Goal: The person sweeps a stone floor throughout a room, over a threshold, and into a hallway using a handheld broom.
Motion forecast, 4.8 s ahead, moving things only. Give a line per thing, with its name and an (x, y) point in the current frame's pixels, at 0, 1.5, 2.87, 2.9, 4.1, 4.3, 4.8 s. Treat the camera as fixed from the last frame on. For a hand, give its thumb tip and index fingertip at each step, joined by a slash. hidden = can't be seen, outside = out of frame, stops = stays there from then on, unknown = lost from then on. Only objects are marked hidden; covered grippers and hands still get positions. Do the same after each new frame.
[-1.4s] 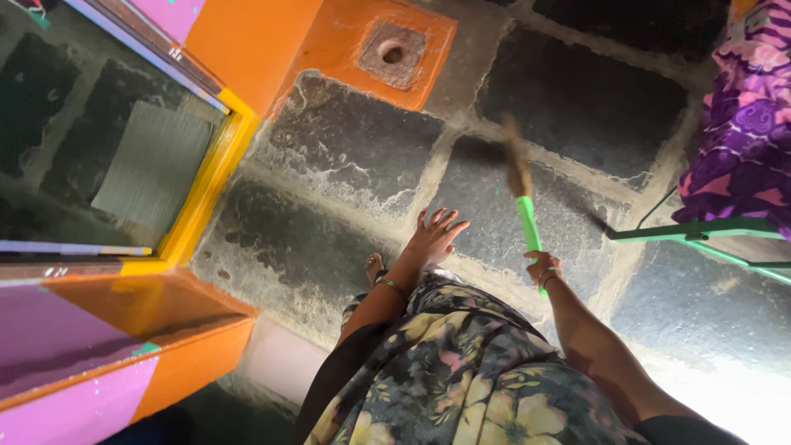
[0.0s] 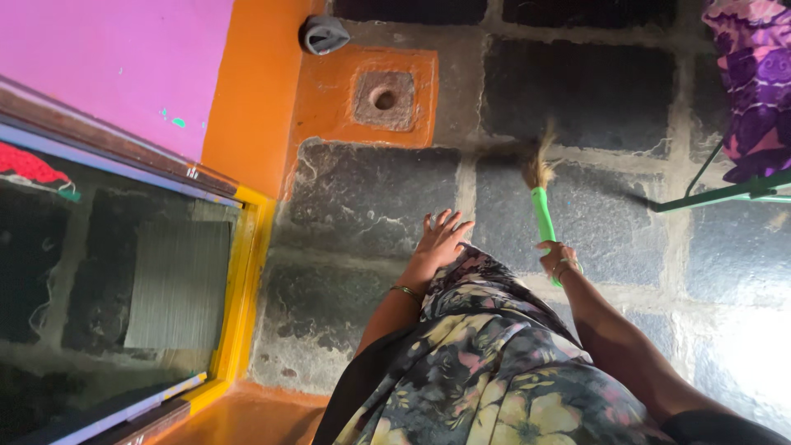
grass broom with green handle: (539, 195) (532, 43) outside outside outside outside outside
left hand: (460, 248)/(470, 222) (465, 90)/(485, 60) outside outside outside outside outside
right hand: (545, 259)/(532, 243) (514, 116)/(513, 104) (435, 18)/(428, 12) (436, 15)/(427, 11) outside outside outside

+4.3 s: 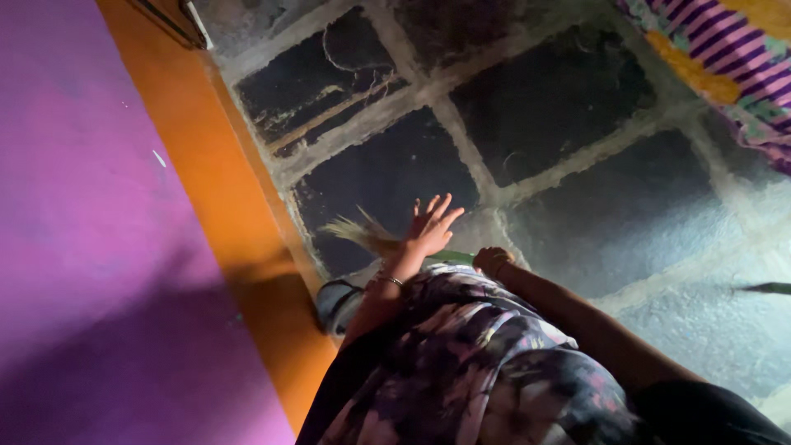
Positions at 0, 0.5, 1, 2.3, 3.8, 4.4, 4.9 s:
grass broom with green handle: (402, 251) (459, 153) (447, 163) (668, 335) outside outside outside
left hand: (449, 233)/(461, 209) (394, 204)/(410, 171) (431, 196)/(456, 172) (683, 300)/(715, 327) outside outside outside
right hand: (478, 270)/(475, 271) (474, 222)/(465, 205) (464, 224)/(460, 217) (592, 374)/(600, 357) outside outside outside

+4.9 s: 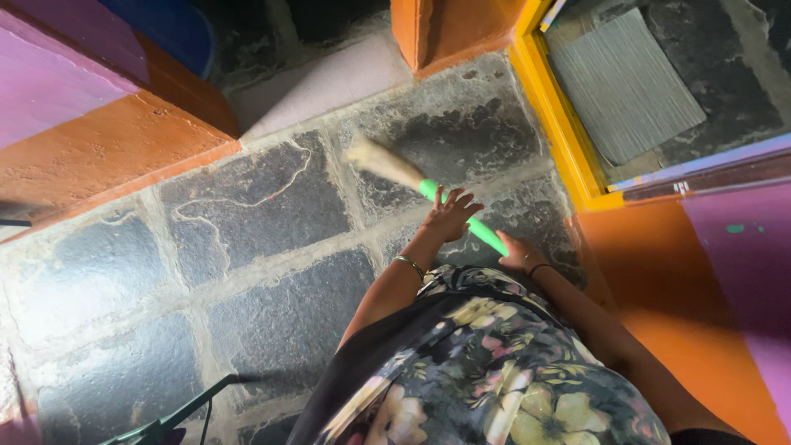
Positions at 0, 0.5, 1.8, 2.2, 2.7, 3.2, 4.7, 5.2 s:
grass broom with green handle: (430, 189) (542, 153) (684, 68) (684, 51) (735, 64) outside outside outside
left hand: (466, 227)/(481, 207) (442, 211)/(452, 189) (579, 77)/(604, 62) (621, 64)/(649, 54) (656, 24)/(685, 11) outside outside outside
right hand: (496, 260)/(493, 223) (534, 202)/(541, 205) (665, 148)/(662, 134) (647, 141)/(654, 124) (701, 116)/(699, 116) (702, 86)/(693, 74) outside outside

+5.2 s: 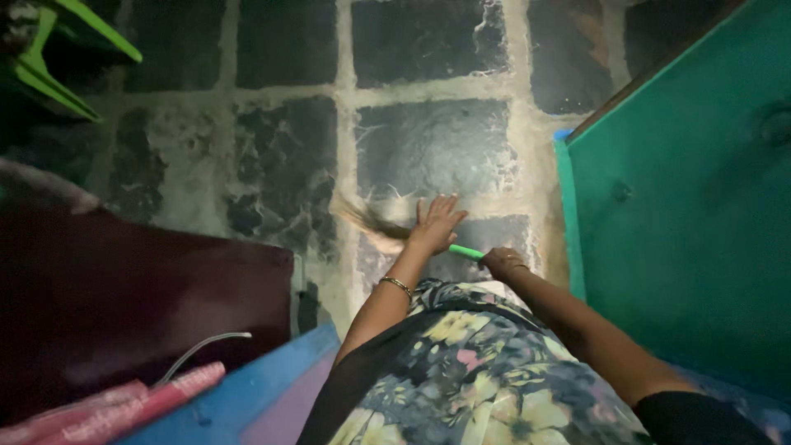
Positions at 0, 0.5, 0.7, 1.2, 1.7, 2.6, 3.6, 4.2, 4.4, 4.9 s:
grass broom with green handle: (420, 241) (492, 124) (461, 91) (412, 80) outside outside outside outside outside outside
left hand: (453, 239)/(464, 213) (417, 183)/(431, 161) (416, 152)/(428, 134) (423, 58)/(438, 39) (425, 14)/(446, 1) outside outside outside outside outside
right hand: (490, 267)/(478, 265) (498, 190)/(493, 179) (487, 171)/(478, 162) (482, 109)/(473, 110) (503, 43)/(498, 39) outside outside outside outside outside

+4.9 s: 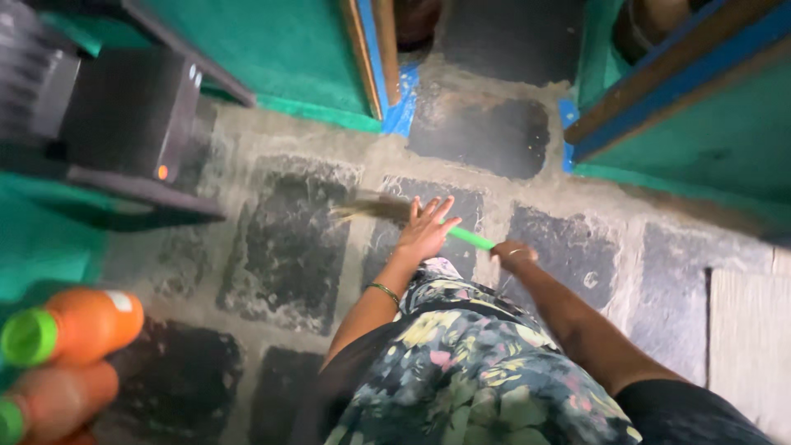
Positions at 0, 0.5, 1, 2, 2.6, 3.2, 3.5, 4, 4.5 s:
grass broom with green handle: (426, 221) (518, 159) (492, 228) (516, 164) (549, 7) (532, 3) (496, 30) (551, 15) (500, 121)
left hand: (441, 235)/(457, 219) (454, 215)/(478, 202) (448, 202)/(472, 192) (453, 134)/(478, 127) (488, 59)/(512, 51) (495, 43)/(522, 33) (502, 32)/(527, 22) (497, 33)/(526, 33) (478, 75)/(493, 93)
right hand: (502, 260)/(489, 258) (527, 238)/(531, 220) (470, 237)/(472, 236) (480, 165)/(484, 162) (519, 76)/(530, 68) (523, 70)/(530, 52) (524, 103)/(515, 92) (527, 92)/(529, 79) (439, 152)/(452, 146)

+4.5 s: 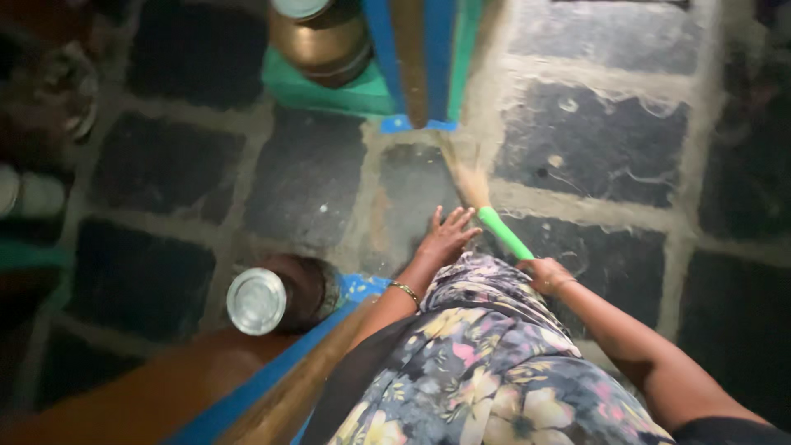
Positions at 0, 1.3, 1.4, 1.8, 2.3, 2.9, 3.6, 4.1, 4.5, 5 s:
grass broom with green handle: (487, 215) (730, 308) (733, 327) (712, 238) (790, 139) (758, 57) (712, 94) outside outside outside
left hand: (458, 245)/(479, 229) (681, 323)/(703, 322) (690, 310)/(716, 313) (703, 242)/(733, 244) (698, 195)/(739, 190) (725, 108)/(754, 95) (761, 76)/outside (774, 26)/outside outside outside
right hand: (531, 284)/(516, 267) (705, 407)/(716, 397) (693, 396)/(690, 394) (679, 269)/(679, 277) (730, 219)/(751, 207) (735, 94)/(732, 99) outside/(788, 126) outside (777, 27)/(751, 30) outside

